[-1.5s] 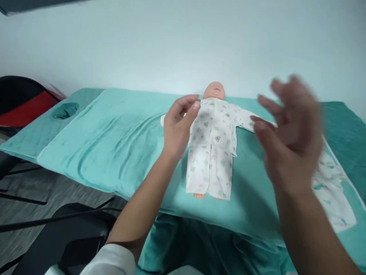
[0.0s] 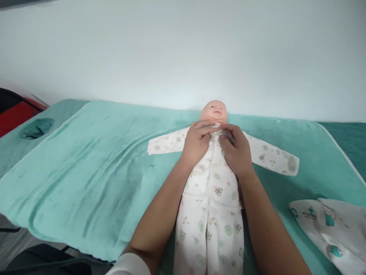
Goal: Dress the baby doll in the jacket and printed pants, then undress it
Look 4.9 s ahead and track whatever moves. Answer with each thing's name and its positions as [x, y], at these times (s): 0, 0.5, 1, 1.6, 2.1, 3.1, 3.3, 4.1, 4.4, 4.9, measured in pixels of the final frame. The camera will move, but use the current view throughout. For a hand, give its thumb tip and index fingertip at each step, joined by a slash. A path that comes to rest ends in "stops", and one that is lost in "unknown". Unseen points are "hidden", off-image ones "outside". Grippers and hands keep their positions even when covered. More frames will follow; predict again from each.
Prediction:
left hand: [206, 134]/[222, 131] [206, 133]/[217, 135] [209, 145]/[215, 140] [211, 146]/[217, 142] [212, 147]/[218, 143] [218, 150]/[223, 152] [217, 152]/[222, 154] [214, 170]/[211, 173] [212, 170]/[214, 173] [215, 170]/[213, 169]
right hand: [223, 137]/[220, 129] [225, 137]/[221, 131] [222, 155]/[219, 144] [224, 161]/[218, 149] [221, 160]/[214, 148] [222, 160]/[223, 152] [227, 159]/[227, 153] [218, 167]/[216, 170] [217, 169]/[215, 170] [226, 163]/[229, 166]

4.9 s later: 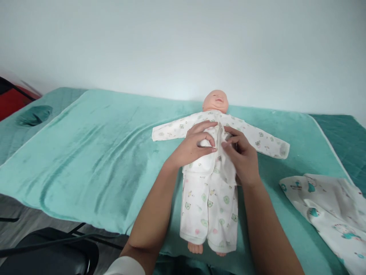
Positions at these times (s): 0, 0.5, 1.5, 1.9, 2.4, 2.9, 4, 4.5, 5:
white printed baby jacket: [214, 149] [238, 131] [242, 144] [243, 151] [246, 150] [183, 146] [187, 150] [186, 148] [250, 153]
left hand: [217, 149]/[215, 149] [187, 123]/[186, 120] [183, 123]/[193, 115] [185, 128]/[195, 116] [184, 131]/[190, 116] [180, 120]/[182, 120] [175, 128]/[176, 119] [179, 132]/[178, 123] [185, 131]/[189, 118]
right hand: [227, 143]/[229, 145] [240, 139]/[246, 129] [241, 121]/[232, 109] [236, 134]/[229, 120] [236, 130]/[229, 115] [188, 127]/[188, 124] [193, 123]/[192, 121] [240, 122]/[238, 116] [255, 130]/[252, 125]

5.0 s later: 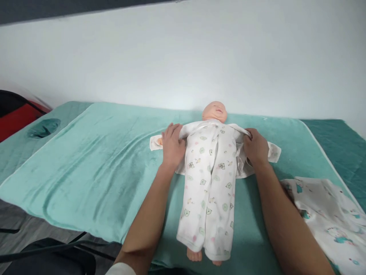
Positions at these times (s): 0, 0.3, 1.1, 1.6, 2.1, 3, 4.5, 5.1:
baby doll: [212, 151] [212, 152] [205, 150] [204, 149] [195, 149] [206, 152] stops
white printed baby jacket: [242, 159] [241, 158] [238, 156] [238, 155] [231, 152] [236, 157] [243, 157] [243, 157]
white printed baby pants: [209, 187] [209, 187] [209, 187] [209, 187] [209, 187] [209, 187] [204, 193] [204, 196]
left hand: [180, 140]/[184, 127] [234, 141]/[233, 141] [234, 138]/[236, 136] [232, 137]/[237, 134] [220, 127]/[227, 123] [223, 130]/[221, 127] [190, 145]/[191, 145] [187, 155]/[186, 158]
right hand: [247, 136]/[244, 131] [244, 134]/[243, 134] [249, 136]/[246, 136] [254, 136]/[248, 137] [256, 136]/[254, 132] [239, 134]/[237, 127] [226, 154]/[231, 161] [219, 167]/[228, 167]

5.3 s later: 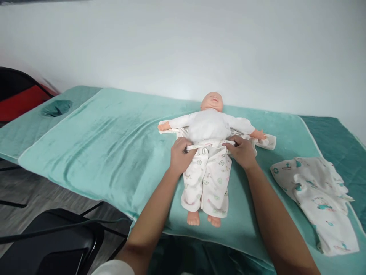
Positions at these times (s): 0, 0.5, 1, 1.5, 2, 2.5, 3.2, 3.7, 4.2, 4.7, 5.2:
white printed baby pants: [207, 176] [207, 172] [207, 165] [207, 169] [207, 171] [205, 175] [206, 180] [204, 185] [196, 252] hidden hidden
left hand: [195, 146]/[191, 150] [197, 139]/[193, 136] [199, 131]/[195, 131] [196, 146]/[193, 149] [196, 142]/[193, 146] [196, 140]/[193, 144] [199, 168]/[194, 164] [198, 173]/[189, 179] [194, 230]/[177, 217] unknown
right hand: [222, 143]/[229, 148] [226, 139]/[227, 143] [220, 146]/[224, 137] [223, 143]/[231, 148] [221, 150]/[228, 147] [212, 168]/[220, 167] [219, 169]/[221, 166] [206, 205]/[214, 185] [221, 273]/[225, 238] unknown

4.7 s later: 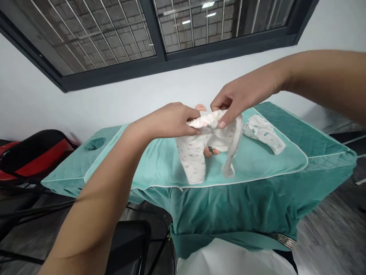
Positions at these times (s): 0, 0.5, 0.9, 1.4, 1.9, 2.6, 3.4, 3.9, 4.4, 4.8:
baby doll: [203, 126] [203, 126] [203, 126] [203, 126] [206, 127] [168, 126] [160, 126] stops
white printed baby jacket: [223, 123] [223, 123] [223, 123] [223, 123] [223, 123] [223, 123] [208, 131] [202, 133] [197, 134] [181, 139]
white printed baby pants: [207, 141] [203, 135] [192, 114] [184, 138] [187, 146] [187, 146] [187, 147] [192, 146] [199, 151] [182, 150]
left hand: [191, 110]/[182, 113] [180, 103]/[160, 105] [167, 68]/[166, 87] [187, 136]/[185, 130] [200, 123]/[201, 125] [161, 119]/[164, 124] [183, 137]/[179, 138] [192, 132]/[189, 124] [184, 127]/[181, 116] [184, 152]/[176, 136]
right hand: [218, 89]/[220, 103] [236, 38]/[244, 66] [202, 66]/[206, 82] [185, 118]/[185, 112] unknown

